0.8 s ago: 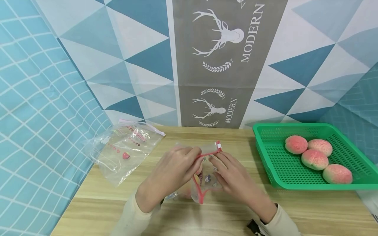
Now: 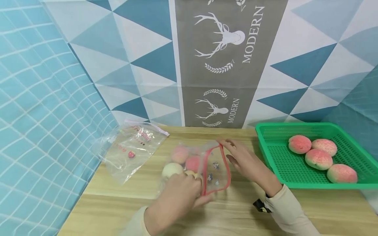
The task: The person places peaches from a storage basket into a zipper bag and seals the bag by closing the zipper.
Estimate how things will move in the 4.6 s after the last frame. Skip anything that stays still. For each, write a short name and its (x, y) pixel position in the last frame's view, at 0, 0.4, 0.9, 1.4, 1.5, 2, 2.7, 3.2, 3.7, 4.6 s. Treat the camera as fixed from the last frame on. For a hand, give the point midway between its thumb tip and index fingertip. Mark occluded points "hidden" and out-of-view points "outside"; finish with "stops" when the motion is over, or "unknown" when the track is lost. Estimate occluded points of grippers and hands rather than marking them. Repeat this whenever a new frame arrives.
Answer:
Mickey print bag with red zipper: (196, 169) (198, 173) (204, 170) (211, 186) (213, 188) (230, 202) (229, 200) (224, 196) (228, 196) (231, 193)
pink and cream peach: (193, 164) (193, 164) (212, 172) (217, 193) (218, 194) (236, 201) (234, 199) (232, 198) (234, 195) (237, 195)
left hand: (202, 193) (186, 197) (162, 163) (168, 144) (182, 143) (252, 165) (245, 167) (234, 161) (210, 156) (182, 156)
right hand: (221, 150) (229, 158) (247, 151) (253, 161) (252, 161) (251, 166) (251, 169) (254, 165) (262, 160) (268, 152)

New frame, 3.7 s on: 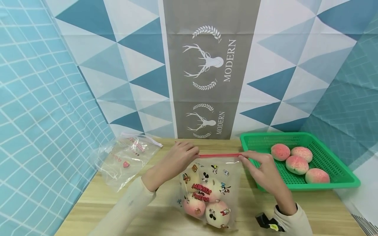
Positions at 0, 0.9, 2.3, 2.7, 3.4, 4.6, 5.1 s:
Mickey print bag with red zipper: (208, 189) (212, 188) (204, 178) (206, 176) (208, 165) (214, 165) (214, 165)
clear bag with white zipper: (125, 158) (125, 158) (125, 158) (121, 151) (120, 158) (144, 159) (171, 167)
pink and cream peach: (213, 188) (217, 190) (210, 184) (213, 179) (215, 165) (218, 163) (218, 163)
left hand: (194, 157) (171, 159) (156, 151) (134, 160) (145, 164) (153, 179) (164, 207)
right hand: (237, 159) (243, 153) (203, 204) (208, 196) (209, 179) (215, 202) (191, 192)

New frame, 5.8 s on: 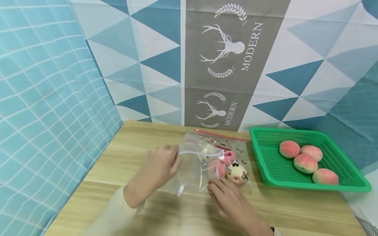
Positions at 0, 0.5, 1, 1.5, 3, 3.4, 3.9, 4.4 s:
clear bag with white zipper: (196, 165) (202, 161) (181, 172) (181, 169) (183, 162) stops
pink and cream peach: (325, 177) (325, 177) (325, 177) (325, 177) (323, 175) (320, 175) (324, 169) (320, 159)
left hand: (173, 161) (180, 171) (172, 170) (176, 168) (173, 165) stops
right hand: (205, 193) (193, 177) (178, 186) (205, 177) (324, 170) (321, 175) (328, 164) (323, 155)

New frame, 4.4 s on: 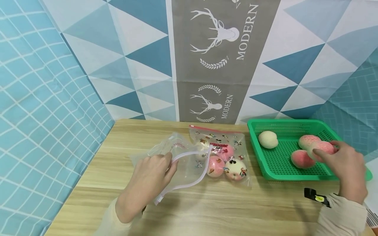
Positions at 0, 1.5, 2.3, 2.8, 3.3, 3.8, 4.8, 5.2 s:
clear bag with white zipper: (175, 165) (173, 163) (177, 172) (176, 173) (177, 175) (182, 175) stops
pink and cream peach: (321, 151) (293, 139) (223, 158) (197, 181) (203, 184) (194, 175) (174, 155) (174, 155)
right hand: (324, 147) (292, 138) (222, 164) (195, 186) (198, 186) (201, 183) (228, 156) (265, 139)

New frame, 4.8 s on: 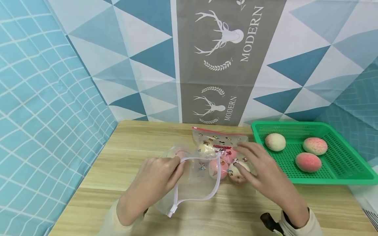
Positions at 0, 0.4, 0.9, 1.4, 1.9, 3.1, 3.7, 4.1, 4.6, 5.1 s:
clear bag with white zipper: (188, 179) (188, 179) (187, 179) (187, 179) (187, 179) (186, 179) (186, 179) (186, 179) (185, 179) (180, 182)
pink and cream peach: (308, 162) (308, 162) (308, 162) (307, 163) (305, 162) (300, 149) (288, 147) (266, 149) (214, 178) (195, 187)
left hand: (173, 170) (173, 171) (173, 171) (173, 171) (174, 171) (173, 171) (174, 171) (173, 170) (175, 170) (183, 172)
right hand: (233, 158) (270, 141) (302, 139) (303, 157) (301, 158) (300, 145) (285, 144) (265, 149) (215, 184) (189, 188)

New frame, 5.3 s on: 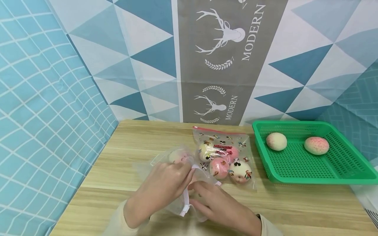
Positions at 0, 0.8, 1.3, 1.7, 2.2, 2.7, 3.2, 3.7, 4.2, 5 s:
pink and cream peach: (194, 185) (184, 175) (184, 175) (181, 176) stops
pink and cream peach: (276, 142) (276, 142) (276, 142) (276, 142) (275, 142) (279, 147) (279, 152) (278, 152) (281, 146) (269, 145)
left hand: (186, 175) (182, 172) (181, 173) (175, 173) (170, 172) (170, 172) (169, 172) (169, 172) (172, 172) (169, 171)
right hand: (186, 197) (212, 175) (244, 148) (260, 140) (272, 146) (278, 146) (275, 150) (275, 151) (277, 145) (265, 148)

